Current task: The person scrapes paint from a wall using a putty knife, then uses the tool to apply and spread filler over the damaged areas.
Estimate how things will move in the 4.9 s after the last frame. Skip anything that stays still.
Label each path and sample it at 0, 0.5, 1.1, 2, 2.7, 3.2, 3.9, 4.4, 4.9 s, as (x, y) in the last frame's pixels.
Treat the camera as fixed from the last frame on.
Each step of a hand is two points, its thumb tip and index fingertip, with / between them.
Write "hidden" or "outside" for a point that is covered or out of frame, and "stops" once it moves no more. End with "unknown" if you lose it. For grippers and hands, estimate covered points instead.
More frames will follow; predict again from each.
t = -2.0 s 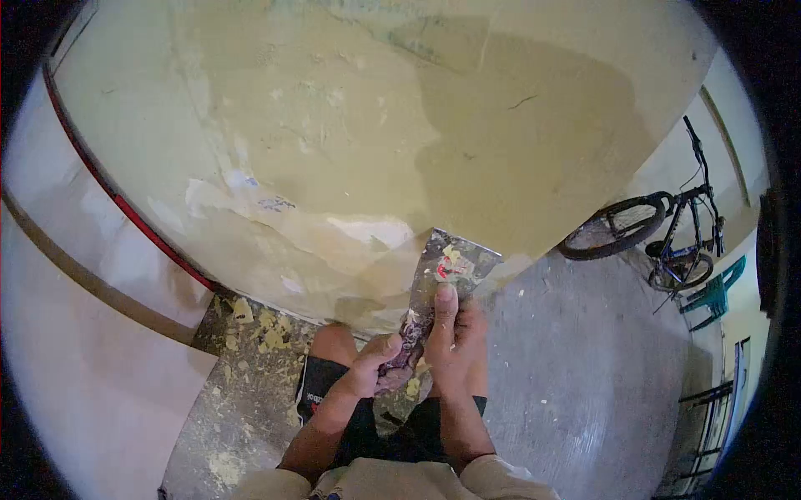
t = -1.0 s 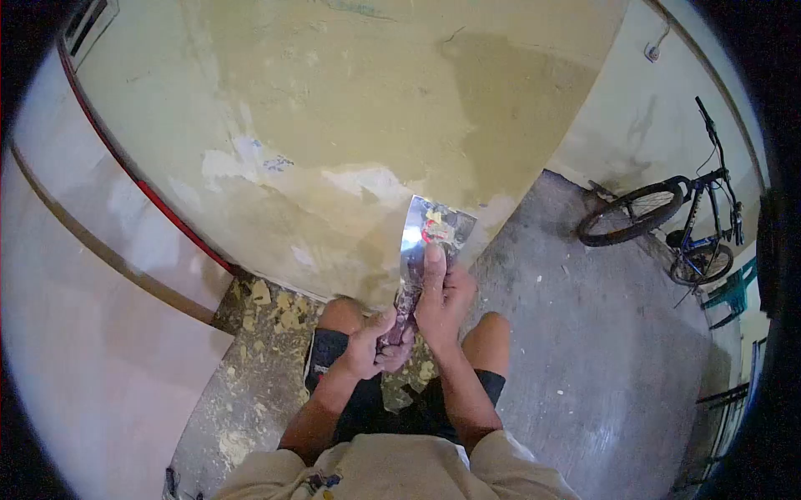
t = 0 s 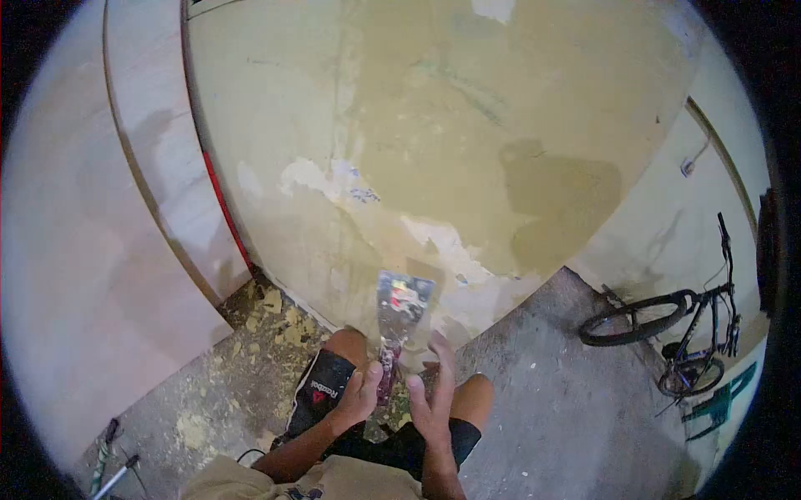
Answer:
putty knife with dark red handle: (394, 330) (433, 327) (492, 321) (497, 311) (498, 317) (500, 309) (520, 283) (502, 328) (526, 304)
left hand: (373, 362)/(388, 365) (437, 303)/(451, 306) (513, 273)/(516, 311) (517, 263)/(521, 294) (524, 259)/(524, 292) (522, 259)/(523, 298) (544, 229)/(543, 278) (522, 319)/(526, 290) (557, 241)/(548, 264)
right hand: (412, 372)/(435, 344) (420, 389)/(421, 379) (455, 376)/(472, 347) (455, 374)/(471, 345) (455, 372)/(468, 342) (457, 369)/(471, 338) (469, 349)/(484, 319) (471, 386)/(512, 363) (484, 369)/(512, 332)

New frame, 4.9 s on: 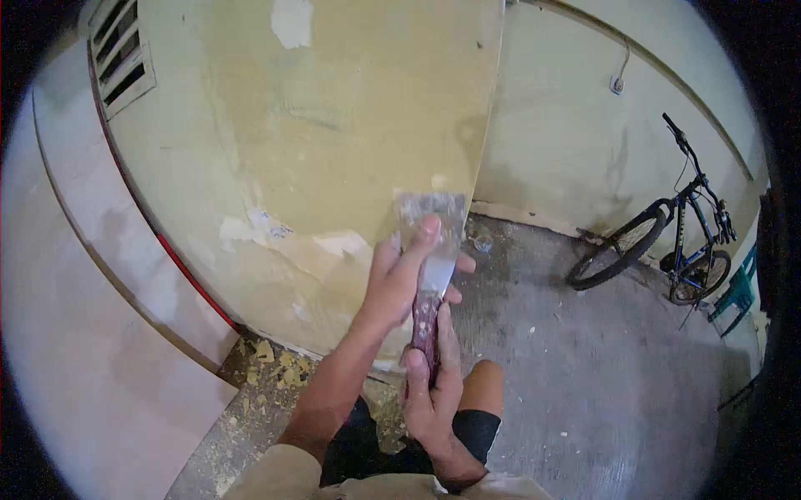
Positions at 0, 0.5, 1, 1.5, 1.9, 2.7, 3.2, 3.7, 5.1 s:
putty knife with dark red handle: (433, 278) (427, 265) (428, 231) (483, 264) (488, 262) (459, 264) (455, 289) (439, 288) (403, 287)
left hand: (430, 209)/(447, 232) (425, 202)/(442, 219) (422, 159)/(446, 183) (445, 213)/(484, 235) (439, 210)/(482, 230) (416, 207)/(457, 216) (419, 231)/(448, 243) (410, 229)/(433, 238) (377, 231)/(405, 243)
right hand: (415, 351)/(437, 309) (414, 343)/(440, 297) (419, 320)/(439, 274) (510, 345)/(522, 304) (522, 343)/(529, 308) (500, 349)/(507, 308) (482, 362)/(487, 324) (455, 357)/(464, 322) (410, 357)/(418, 315)

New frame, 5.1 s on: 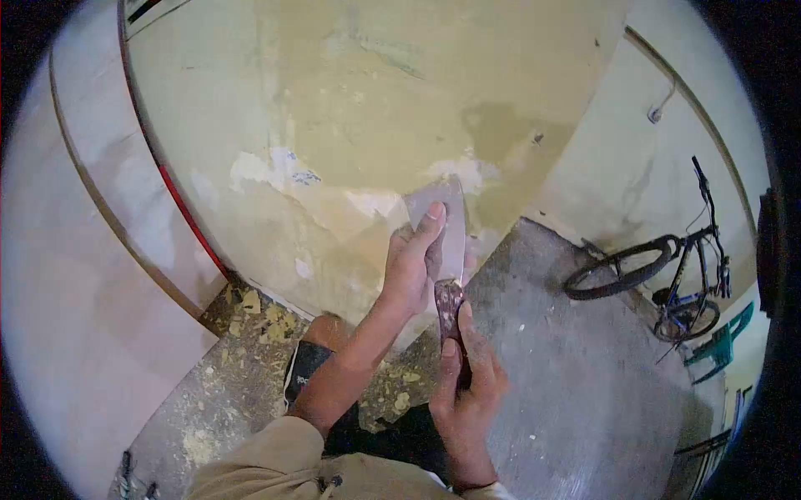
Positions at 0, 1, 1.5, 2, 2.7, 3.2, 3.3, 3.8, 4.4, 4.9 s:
putty knife with dark red handle: (448, 266) (412, 250) (402, 238) (386, 235) (384, 260) (352, 209) (359, 218) (361, 235) (365, 205) (342, 190)
left hand: (432, 198)/(452, 218) (402, 182)/(423, 210) (401, 174)/(419, 200) (387, 169)/(406, 189) (383, 206)/(403, 225) (351, 149)/(379, 172) (348, 149)/(377, 170) (350, 175)/(377, 199) (351, 148)/(382, 165) (344, 139)/(365, 159)
right hand: (442, 344)/(465, 301) (410, 332)/(419, 301) (403, 321)/(415, 290) (386, 316)/(407, 277) (379, 330)/(403, 294) (347, 287)/(371, 231) (358, 290)/(380, 236) (363, 306)/(379, 257) (374, 280)/(388, 228) (342, 274)/(330, 219)

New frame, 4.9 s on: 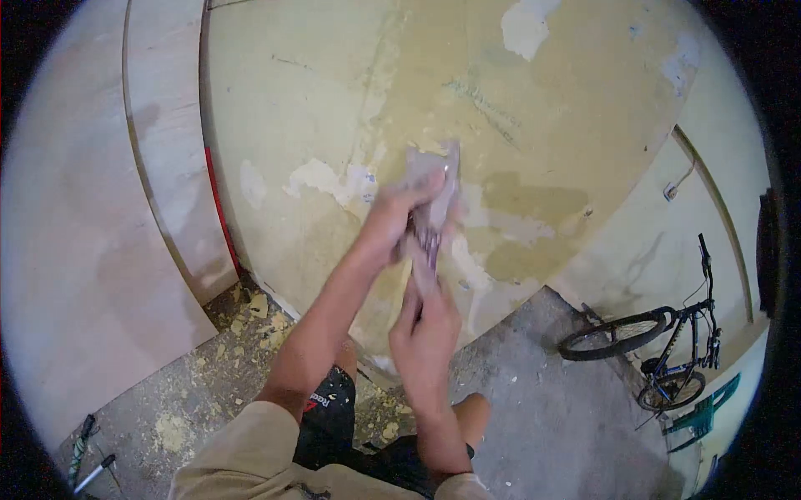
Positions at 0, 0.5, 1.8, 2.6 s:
putty knife with dark red handle: (429, 221) (421, 222) (438, 240) (436, 221)
left hand: (441, 178)/(447, 198) (436, 184)/(442, 200) (444, 186)/(455, 212) (424, 159)/(442, 178)
right hand: (412, 294)/(419, 244) (401, 286)/(404, 251) (434, 306)/(452, 276) (440, 294)/(451, 258)

